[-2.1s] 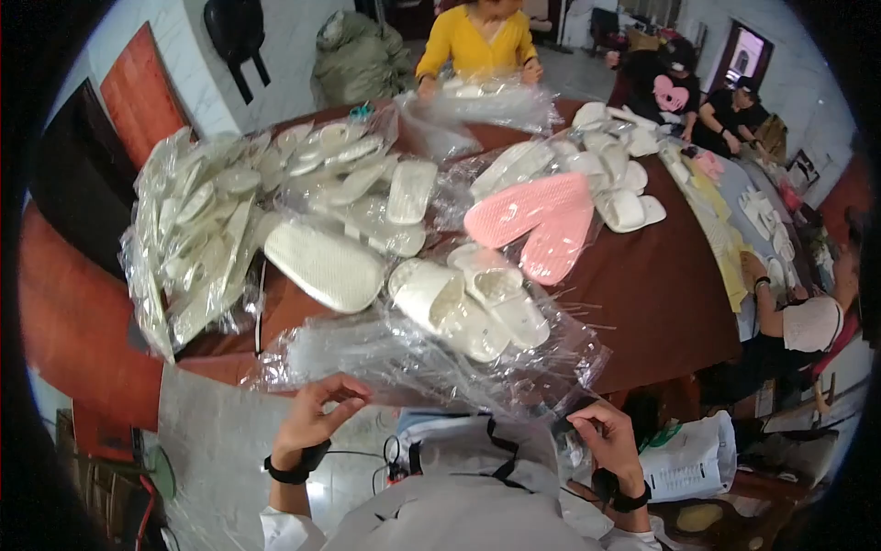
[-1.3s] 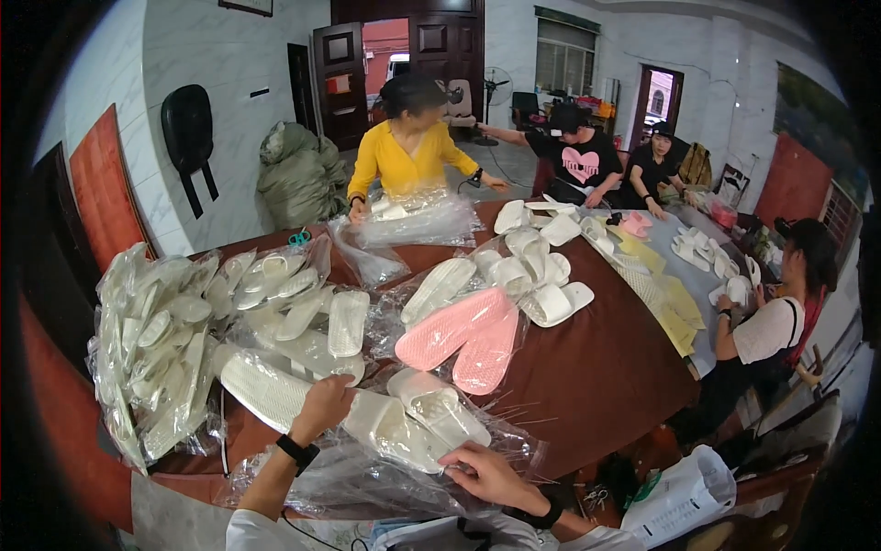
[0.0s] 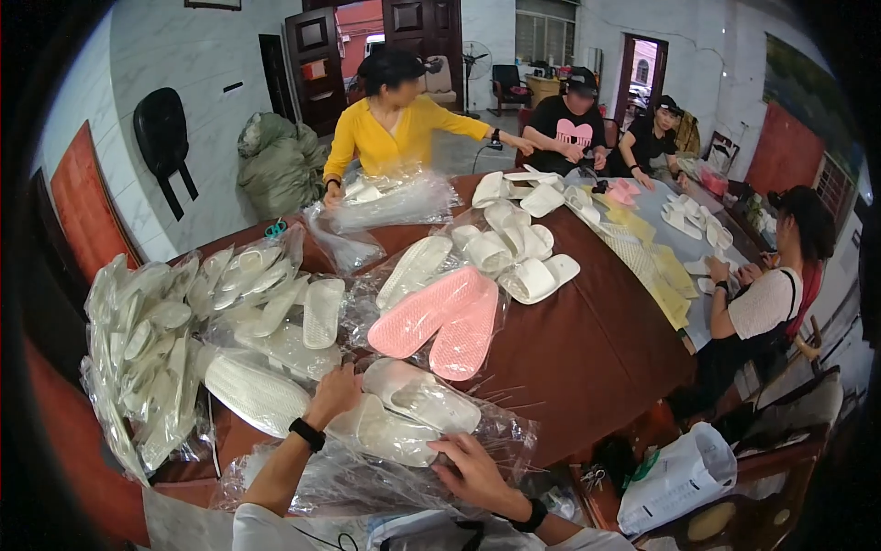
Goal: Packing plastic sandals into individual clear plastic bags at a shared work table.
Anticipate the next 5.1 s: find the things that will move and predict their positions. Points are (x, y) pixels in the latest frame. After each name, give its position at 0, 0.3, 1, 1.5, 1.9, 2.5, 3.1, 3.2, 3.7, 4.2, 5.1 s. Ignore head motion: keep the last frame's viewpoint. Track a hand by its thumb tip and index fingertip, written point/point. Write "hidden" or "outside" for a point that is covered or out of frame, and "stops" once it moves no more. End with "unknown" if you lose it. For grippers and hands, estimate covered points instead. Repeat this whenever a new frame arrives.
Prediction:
white slide sandal: (385, 434) (378, 434) (343, 390) (315, 391) (309, 378) (321, 382) stops
white slide sandal: (421, 395) (420, 399) (396, 358) (376, 362) (370, 359) (379, 363) stops
clear plastic bag: (420, 420) (418, 421) (370, 357) (318, 326) (257, 291) (117, 334) (286, 452) (328, 460) (366, 468) (366, 469) (366, 448)
left hand: (360, 377)/(349, 371) (360, 376)/(347, 376) (308, 293)/(314, 293) (255, 259)/(265, 252) (159, 238)/(166, 223) (79, 381)/(71, 356) (200, 358)/(205, 353) (263, 367)/(268, 366) (365, 403)/(374, 398) (363, 400)/(371, 392) (303, 390)/(304, 388)
right hand: (438, 467)/(432, 446) (425, 472)/(423, 442) (436, 456)/(429, 433) (441, 454)/(435, 435) (438, 450)/(430, 432) (441, 452)/(435, 436) (458, 434)/(448, 418) (456, 427)/(445, 414) (411, 384)/(400, 384) (403, 378)/(399, 384) (446, 353)/(445, 364)

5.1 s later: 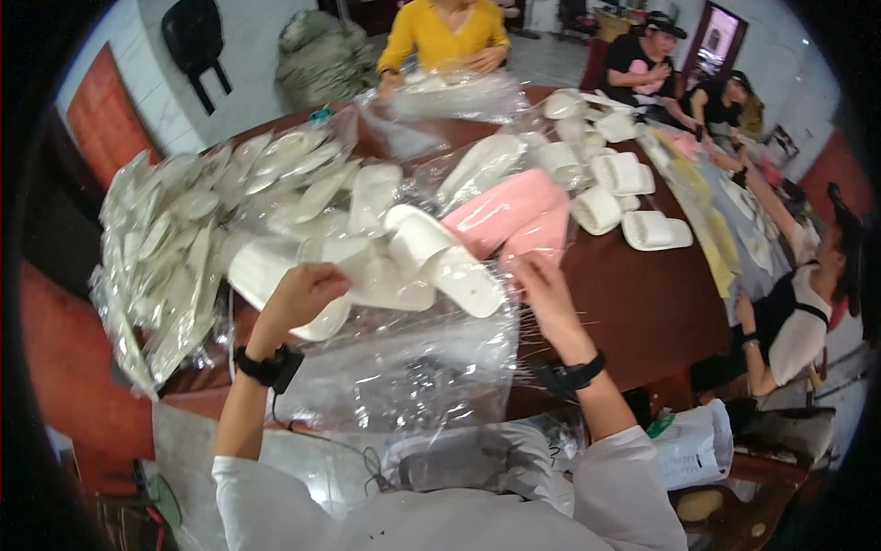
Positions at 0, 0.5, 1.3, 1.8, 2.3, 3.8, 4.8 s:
clear plastic bag: (410, 358) (421, 361) (412, 348) (419, 344) (421, 356) (415, 362) (452, 341)
left hand: (344, 286)/(343, 285) (332, 277)/(337, 280) (285, 258)/(295, 259) (276, 272)/(288, 273) (289, 270)/(302, 272) (306, 298)/(309, 294) (330, 300)/(334, 294)
right hand: (513, 260)/(509, 272) (517, 248)/(516, 261) (541, 345)/(538, 355) (545, 344)/(545, 354) (557, 331)/(560, 338) (514, 372)/(523, 359) (560, 357)/(566, 357)

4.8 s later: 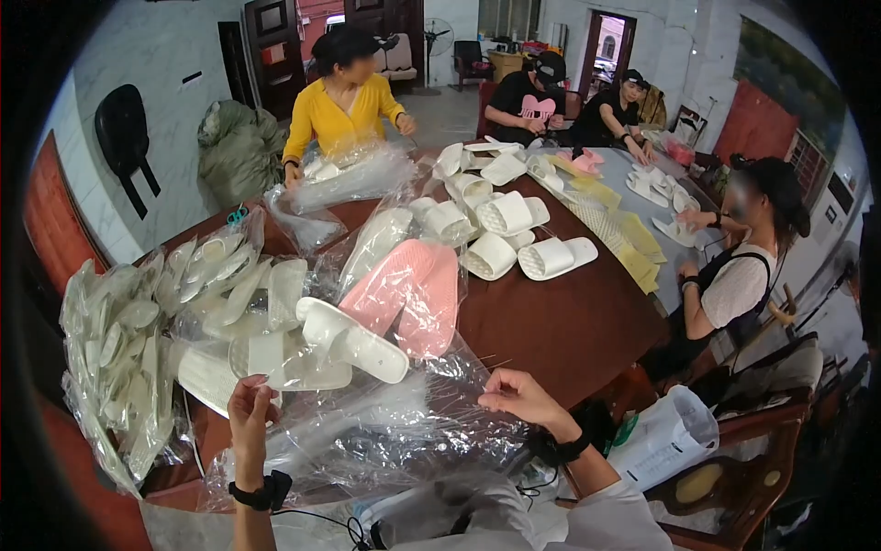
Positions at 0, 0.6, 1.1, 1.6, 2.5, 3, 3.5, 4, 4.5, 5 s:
white slide sandal: (289, 362) (289, 362) (289, 362) (289, 362) (289, 362) (289, 362) (293, 364) (444, 346) (580, 310) (589, 302)
white slide sandal: (351, 340) (351, 340) (351, 340) (351, 340) (351, 340) (351, 340) (349, 324) (494, 290) (622, 291) (619, 283)
clear plastic bag: (379, 406) (400, 390) (437, 388) (522, 390) (593, 255) (593, 255) (593, 255) (593, 255) hidden hidden
left hand: (264, 387)/(267, 381) (324, 429)/(314, 409) (361, 440)/(356, 422) (424, 441)/(421, 414) (490, 417)/(484, 377) (341, 414)/(319, 376) (283, 369)/(263, 340) (417, 350)/(420, 307) (399, 435)/(407, 399) (337, 406)/(326, 366)
right hand: (481, 399)/(488, 398) (494, 397)/(497, 399) (529, 393)/(529, 401) (608, 384)/(608, 392) (639, 359)/(651, 347) (426, 385)/(419, 363) (324, 354)/(326, 333) (468, 319)/(471, 295) (599, 293)/(612, 291) (611, 299)/(637, 288)

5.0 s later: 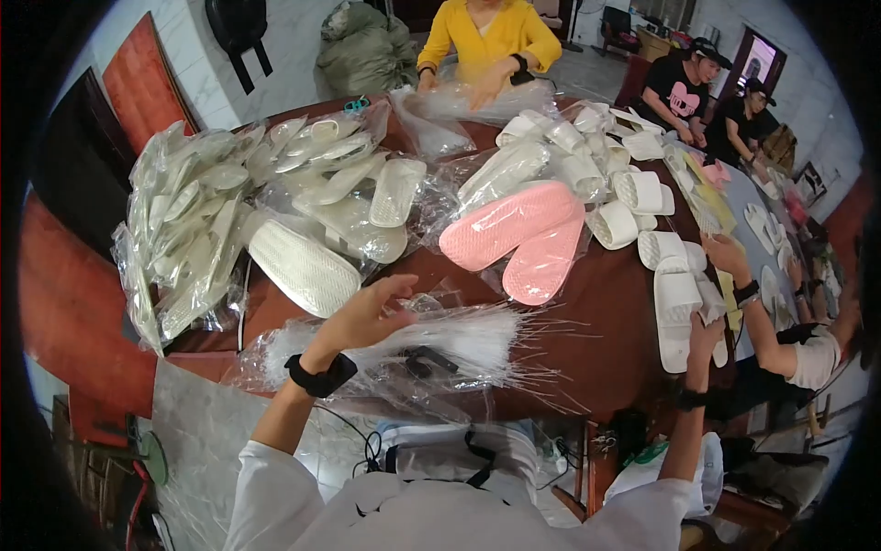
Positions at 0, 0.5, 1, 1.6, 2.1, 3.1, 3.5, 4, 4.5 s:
pink slide sandal: (505, 225) (505, 225) (480, 219) (441, 209) (402, 295) (423, 281) stops
pink slide sandal: (542, 259) (542, 259) (531, 242) (504, 253) (461, 319) (466, 311) stops
clear plastic bag: (518, 241) (518, 241) (497, 222) (476, 192) (374, 262) (226, 360) (310, 396) (298, 381) (432, 366)
left hand: (411, 321)/(414, 277) (438, 256)/(422, 226) (438, 233)/(445, 240) (336, 101)/(354, 88) (216, 167)/(229, 162) (78, 264)/(77, 227) (140, 296)/(128, 227) (122, 286)/(132, 234) (250, 236)/(252, 245)
right hand: (696, 315)/(722, 316) (557, 297)/(575, 276) (563, 262)/(555, 270) (638, 201)/(604, 191) (502, 290)/(516, 252) (412, 496)/(440, 411) (438, 458)/(447, 427) (439, 431)/(442, 415) (588, 391)/(584, 399)

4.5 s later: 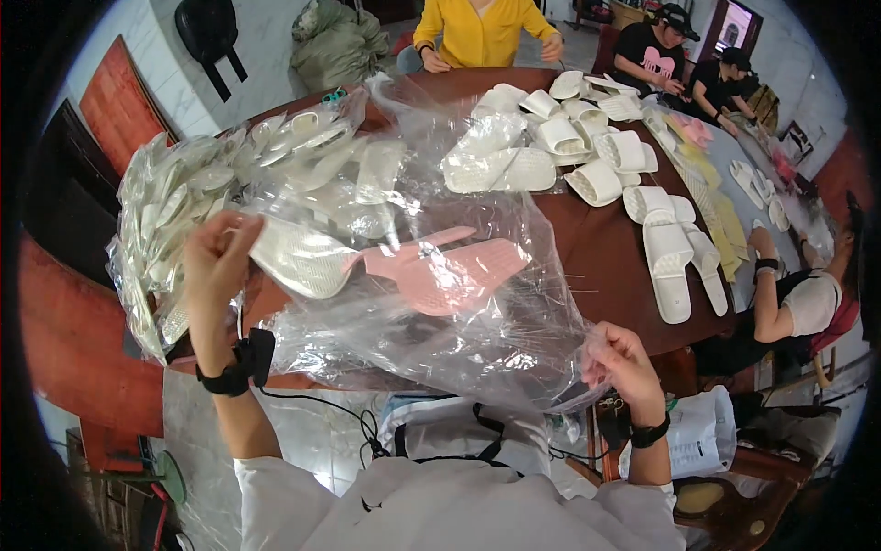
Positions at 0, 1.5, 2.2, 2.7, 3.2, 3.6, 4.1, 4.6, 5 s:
pink slide sandal: (413, 252) (413, 252) (413, 252) (413, 252) (413, 252) (422, 243) (430, 236) (428, 231) (374, 247)
pink slide sandal: (463, 275) (463, 275) (463, 275) (463, 275) (463, 275) (464, 278) (462, 267) (460, 257) (431, 215)
clear plastic bag: (427, 296) (486, 300) (500, 295) (511, 288) (556, 301) (564, 288) (571, 290) (570, 292) (576, 279)
left hand: (247, 214)/(250, 224) (399, 241)/(401, 234) (417, 241)/(418, 235) (435, 224)/(442, 211) (385, 317)/(412, 253) (397, 306)/(406, 263) (394, 275)/(413, 251) (387, 258)/(406, 236) (366, 227)/(369, 200)
right hand: (591, 343)/(588, 353) (635, 305)/(631, 312) (619, 284)/(616, 278) (598, 230)/(595, 235) (582, 325)/(605, 287) (592, 297)/(604, 262) (605, 324)/(619, 280) (597, 335)/(611, 296) (600, 316)/(613, 280)

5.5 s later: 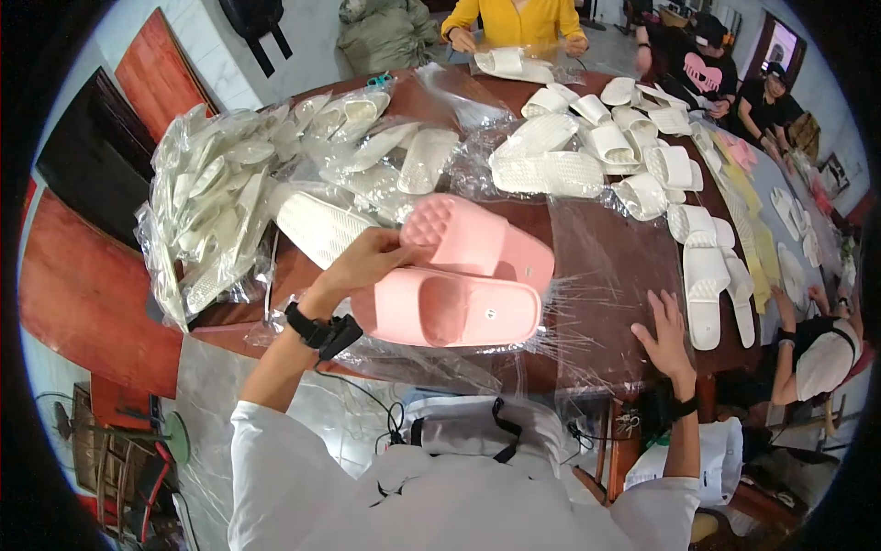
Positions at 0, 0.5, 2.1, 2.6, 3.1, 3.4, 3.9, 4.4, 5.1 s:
pink slide sandal: (446, 307) (463, 321) (442, 310) (443, 309) stops
pink slide sandal: (479, 241) (513, 280) (509, 279) (509, 279) (509, 279) (509, 279) (509, 279) (509, 279) (498, 279)
left hand: (422, 250)/(423, 256) (459, 268)/(453, 275) (457, 364)/(463, 344) (463, 364)/(467, 342) (461, 359)/(466, 347) (462, 362)/(467, 347) (461, 364)/(466, 353) (469, 364)/(463, 351) (438, 331)/(421, 303)
right hand: (636, 327)/(652, 294) (600, 369)/(601, 344) (495, 346)/(490, 335) (493, 348)/(491, 337) (487, 351)/(489, 346) (486, 356)/(489, 350) (484, 360)/(487, 355) (494, 356)/(493, 349) (480, 307)/(486, 294)

